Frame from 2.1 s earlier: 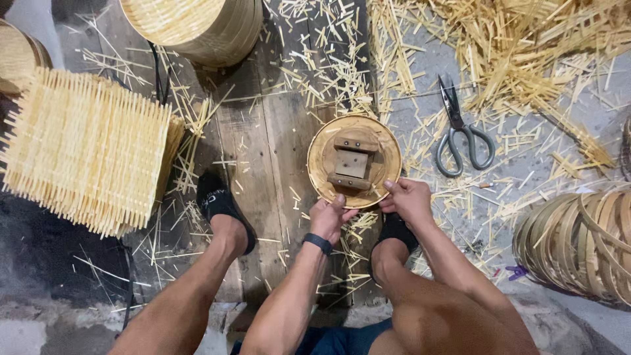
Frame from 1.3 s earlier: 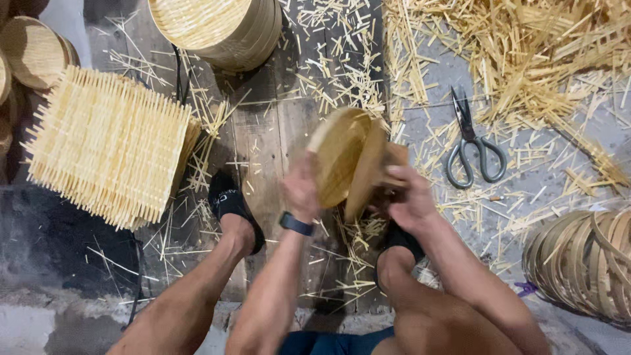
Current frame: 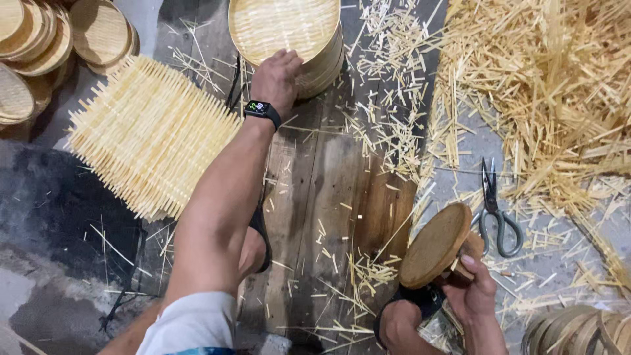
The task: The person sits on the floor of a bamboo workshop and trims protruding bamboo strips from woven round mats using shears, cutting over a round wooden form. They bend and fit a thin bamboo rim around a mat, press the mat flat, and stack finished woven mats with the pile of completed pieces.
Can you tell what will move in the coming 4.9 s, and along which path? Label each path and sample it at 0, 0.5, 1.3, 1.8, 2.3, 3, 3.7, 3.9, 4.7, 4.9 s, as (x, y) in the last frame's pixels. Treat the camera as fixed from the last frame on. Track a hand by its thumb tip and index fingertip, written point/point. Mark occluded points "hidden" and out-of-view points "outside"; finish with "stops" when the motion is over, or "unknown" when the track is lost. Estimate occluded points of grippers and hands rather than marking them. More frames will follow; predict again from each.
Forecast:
round wooden form with handle: (438, 247) (431, 243) (371, 205) (371, 213) hidden hidden hidden hidden hidden hidden
woven bamboo mat: (156, 136) (156, 136) (155, 137) (276, 134) (371, 208) stops
thin bamboo rim hoop: hidden hidden hidden hidden hidden hidden outside (532, 210) (453, 325) (411, 234)
left hand: (291, 75)/(301, 63) (292, 73)/(297, 68) (266, 155)/(240, 126) (311, 201)/(320, 179) (328, 194)/(312, 180) (271, 175)/(257, 163) (366, 198)/(365, 179) (487, 262)/(502, 244) (399, 188)/(392, 238) (356, 166)/(383, 177)
right hand: (468, 259)/(452, 241) (461, 257)/(445, 235) (416, 227)/(407, 224) (449, 218)/(435, 209) (408, 218)/(413, 210) (557, 302)/(613, 303) (612, 327)/(629, 323) (501, 295)/(516, 284) (405, 244)/(412, 237) (512, 183)/(502, 169)

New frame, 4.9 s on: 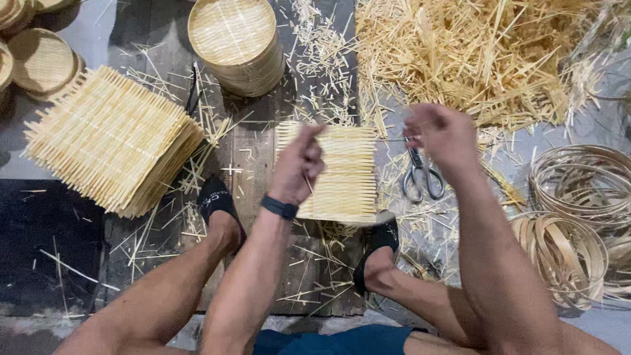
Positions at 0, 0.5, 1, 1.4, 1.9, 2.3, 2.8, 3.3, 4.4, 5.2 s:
thin bamboo rim hoop: (360, 173) (341, 139) (321, 134) (334, 176) (334, 188) (335, 172) (326, 179) (325, 178) (328, 182) (332, 182)
left hand: (309, 126)/(330, 134) (267, 138)/(277, 157) (253, 152)/(265, 166) (271, 132)/(286, 145) (307, 136)/(306, 152) (281, 134)/(293, 149) (284, 171)/(280, 168) (285, 176)/(279, 171) (289, 180)/(284, 177) (321, 139)/(322, 141)
right hand: (415, 114)/(409, 111) (416, 125)/(391, 138) (395, 150)/(381, 169) (396, 134)/(385, 154) (379, 147)/(378, 171) (391, 139)/(372, 151) (364, 173)/(368, 168) (365, 172)/(368, 168) (366, 175)/(370, 172) (308, 220)/(308, 189)

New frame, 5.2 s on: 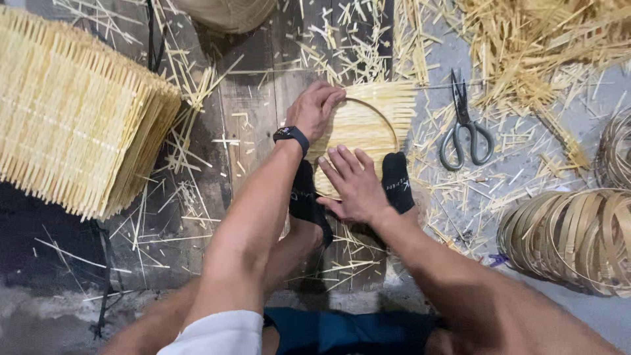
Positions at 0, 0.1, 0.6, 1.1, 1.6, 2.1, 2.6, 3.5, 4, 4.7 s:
woven bamboo mat: (357, 140) (358, 143) (345, 153) (340, 146) (354, 150) (348, 145) (352, 149) (350, 153) (349, 151) (354, 150)
thin bamboo rim hoop: (353, 148) (353, 150) (344, 156) (338, 145) (344, 145) (339, 144) (345, 149) (343, 152) (344, 151) (349, 151)
gray-handled metal shears: (463, 123) (463, 123) (463, 123) (463, 123) (444, 121) (440, 151) (411, 151) (390, 130) (394, 128) (388, 130)
left hand: (340, 93)/(340, 91) (340, 94)/(341, 93) (334, 94)/(332, 99) (322, 90)/(315, 99) (308, 180)/(321, 167) (364, 159)/(335, 108) (372, 171)/(340, 117) (354, 184)/(356, 127) (368, 162)/(337, 119) (367, 176)/(356, 127)
right hand: (325, 195)/(323, 158) (338, 163)/(338, 133) (363, 101)/(356, 104) (526, 150)/(529, 150) (440, 155)/(459, 141) (433, 174)/(438, 167) (410, 169)/(435, 154) (412, 142)/(422, 130) (412, 137)/(421, 128) (396, 147)/(419, 126)

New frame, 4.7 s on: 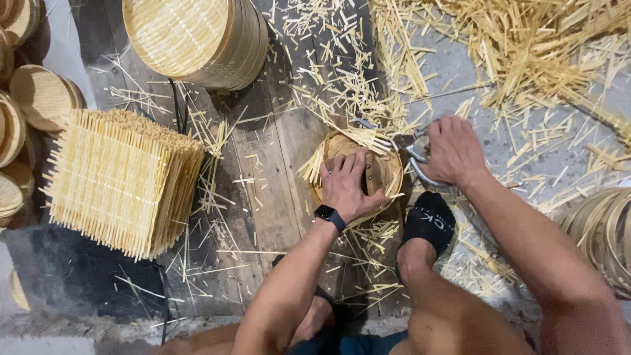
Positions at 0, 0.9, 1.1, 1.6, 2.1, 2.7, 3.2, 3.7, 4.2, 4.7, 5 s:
round wooden form with handle: (359, 171) (358, 177) (355, 176) (355, 173) (357, 177) (356, 171) (359, 177) (357, 176) (350, 171) (358, 183) (361, 183)
gray-handled metal shears: (404, 142) (403, 139) (410, 146) (410, 139) (397, 138) (411, 136) (402, 138) (401, 135) (478, 109) (481, 128) (481, 128)
left hand: (382, 194)/(362, 147) (366, 214)/(378, 166) (382, 195)/(360, 149) (379, 189)/(354, 143) (368, 209)/(376, 156) (381, 186)/(359, 150) (372, 206)/(374, 165) (388, 194)/(355, 148) (376, 175)/(335, 145) (359, 136)/(353, 132) (359, 135)/(351, 130)
right hand: (413, 159)/(435, 134) (426, 151)/(437, 132) (430, 151)/(443, 134) (425, 145)/(439, 132) (422, 143)/(432, 127) (434, 146)/(444, 130) (425, 147)/(440, 128) (419, 144)/(428, 124) (463, 134)/(500, 128) (390, 162)/(395, 162) (391, 160)/(398, 160)

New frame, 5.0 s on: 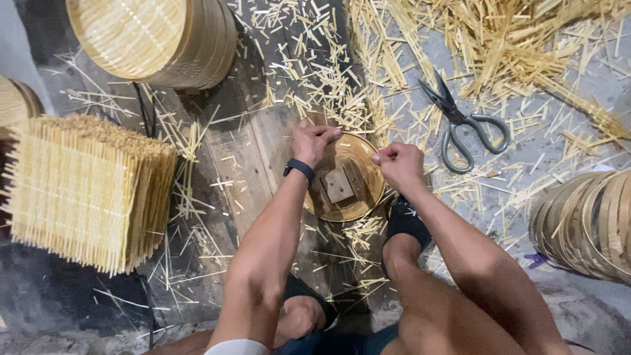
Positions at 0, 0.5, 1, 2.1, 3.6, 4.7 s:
round wooden form with handle: (344, 178) (341, 175) (339, 170) (334, 169) (436, 155) (347, 143)
woven bamboo mat: (344, 177) (340, 177) (337, 174) (327, 172) (196, 26) (137, 17)
thin bamboo rim hoop: (344, 177) (340, 177) (337, 174) (327, 172) (196, 26) (137, 17)
left hand: (340, 130)/(332, 124) (305, 160)/(299, 156) (312, 196)/(324, 193) (281, 165)/(295, 185) (224, 98)/(233, 82) (300, 143)/(297, 133)
right hand: (373, 154)/(381, 153) (379, 177)/(381, 178) (375, 186)/(374, 194) (326, 209)/(338, 148) (447, 171)/(455, 140) (385, 149)/(375, 144)

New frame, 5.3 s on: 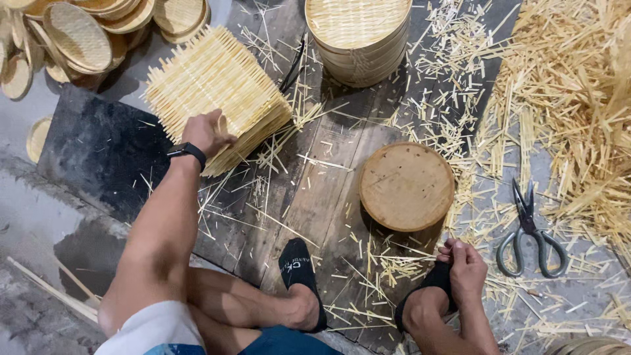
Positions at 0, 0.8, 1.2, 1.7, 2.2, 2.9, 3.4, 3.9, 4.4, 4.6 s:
woven bamboo mat: (213, 94) (203, 55) (412, 194) (403, 186) (406, 191) stops
thin bamboo rim hoop: hidden hidden hidden hidden hidden (580, 294) (477, 341) (449, 245) (431, 209) (431, 185)
left hand: (238, 138)/(220, 118) (160, 87)/(163, 91) (355, 185)/(346, 167) (350, 178)/(344, 166) (294, 155)/(285, 144) (472, 221)/(483, 225) (443, 201)/(435, 253) (412, 186)/(422, 169) (378, 150)/(371, 173) (357, 140)/(362, 160)
right hand: (458, 243)/(447, 242) (466, 240)/(456, 239) (444, 213)/(452, 205) (434, 206)/(453, 198) outside outside (450, 259)/(465, 255) (531, 203)/(534, 194) (558, 201)/(522, 211) (540, 216)/(501, 202)

